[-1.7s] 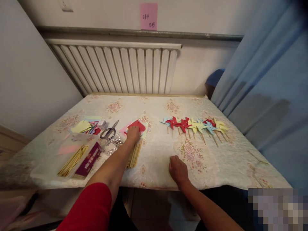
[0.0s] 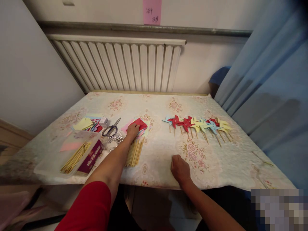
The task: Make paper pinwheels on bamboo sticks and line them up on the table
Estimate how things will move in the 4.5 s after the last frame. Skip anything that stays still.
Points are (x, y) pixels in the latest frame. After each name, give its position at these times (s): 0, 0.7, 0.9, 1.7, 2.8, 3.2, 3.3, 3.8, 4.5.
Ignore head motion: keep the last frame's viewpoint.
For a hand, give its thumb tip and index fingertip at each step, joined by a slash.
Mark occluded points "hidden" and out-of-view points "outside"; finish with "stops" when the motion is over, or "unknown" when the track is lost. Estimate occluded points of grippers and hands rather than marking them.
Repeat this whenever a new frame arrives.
red paper square with diagonal cuts: (138, 124) (137, 122) (134, 120) (143, 140) (170, 196) (170, 201) (170, 203) stops
left hand: (138, 125)/(138, 128) (133, 124)/(134, 124) (130, 122)/(130, 122) (141, 144)/(138, 142) (165, 192)/(161, 185) (163, 189)/(160, 181) (163, 188)/(159, 181) (164, 191)/(160, 187) (164, 189)/(159, 188)
right hand: (174, 161)/(174, 161) (174, 161)/(174, 161) (174, 161)/(174, 161) (176, 160)/(174, 160) (174, 188)/(172, 179) (172, 188)/(171, 180) (172, 189)/(171, 181) (172, 190)/(172, 185) (173, 190)/(172, 184)

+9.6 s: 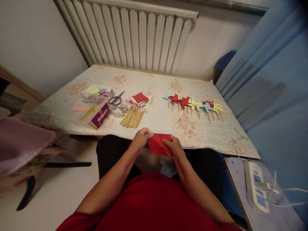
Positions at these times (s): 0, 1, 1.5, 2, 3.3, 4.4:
red paper square with diagonal cuts: (160, 144) (161, 144) (161, 144) (160, 144) (160, 138) (164, 139)
left hand: (154, 134)/(150, 136) (155, 135)/(152, 137) (153, 134)/(151, 139) (155, 134)/(153, 137) (156, 137)/(155, 139) (157, 140)/(156, 135)

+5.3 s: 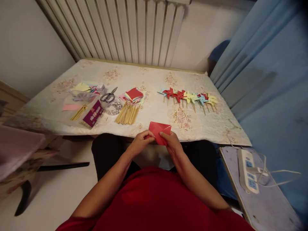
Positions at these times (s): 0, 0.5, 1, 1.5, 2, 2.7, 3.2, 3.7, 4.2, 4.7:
left hand: (155, 139)/(154, 139) (154, 136)/(152, 139) (155, 137)/(153, 138) (155, 137)/(153, 138) (155, 137)/(153, 138) (156, 136)/(153, 133) (160, 134)/(159, 133) (159, 133)/(159, 133) (159, 135)/(158, 135) (157, 133)/(156, 133)
right hand: (160, 132)/(160, 131) (159, 133)/(159, 132) (159, 133)/(159, 133) (158, 134)/(159, 134) (158, 135)/(158, 134) (162, 131)/(162, 130) (160, 132)/(161, 130) (160, 132)/(161, 131) (160, 132)/(161, 130) (166, 133)/(167, 132)

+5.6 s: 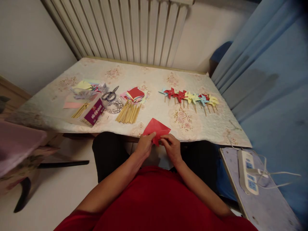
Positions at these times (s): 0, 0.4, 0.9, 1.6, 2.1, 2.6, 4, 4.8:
left hand: (157, 132)/(156, 135) (157, 133)/(156, 137) (157, 133)/(156, 135) (157, 133)/(156, 134) (158, 133)/(156, 134) (157, 134)/(156, 134) (158, 135)/(157, 135) (159, 136)/(160, 140)
right hand: (162, 139)/(160, 138) (161, 135)/(162, 138) (161, 135)/(162, 138) (160, 135)/(160, 138) (160, 136)/(160, 138) (160, 136)/(160, 138) (160, 136)/(161, 139) (172, 128)/(170, 129)

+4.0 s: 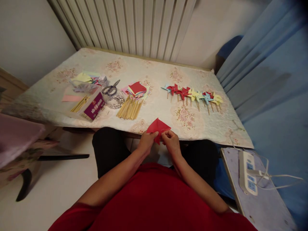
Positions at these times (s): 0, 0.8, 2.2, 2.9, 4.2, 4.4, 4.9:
red paper square with diagonal cuts: (158, 130) (160, 132) (165, 128) (161, 128) (158, 128) stops
left hand: (160, 132)/(159, 132) (161, 134)/(162, 138) (164, 134)/(163, 131) (161, 129)/(160, 130) (159, 129)/(157, 132) stops
right hand: (162, 133)/(162, 137) (174, 126)/(173, 127) (165, 127)/(166, 127) (161, 128)/(162, 127) (161, 132)/(161, 135) stops

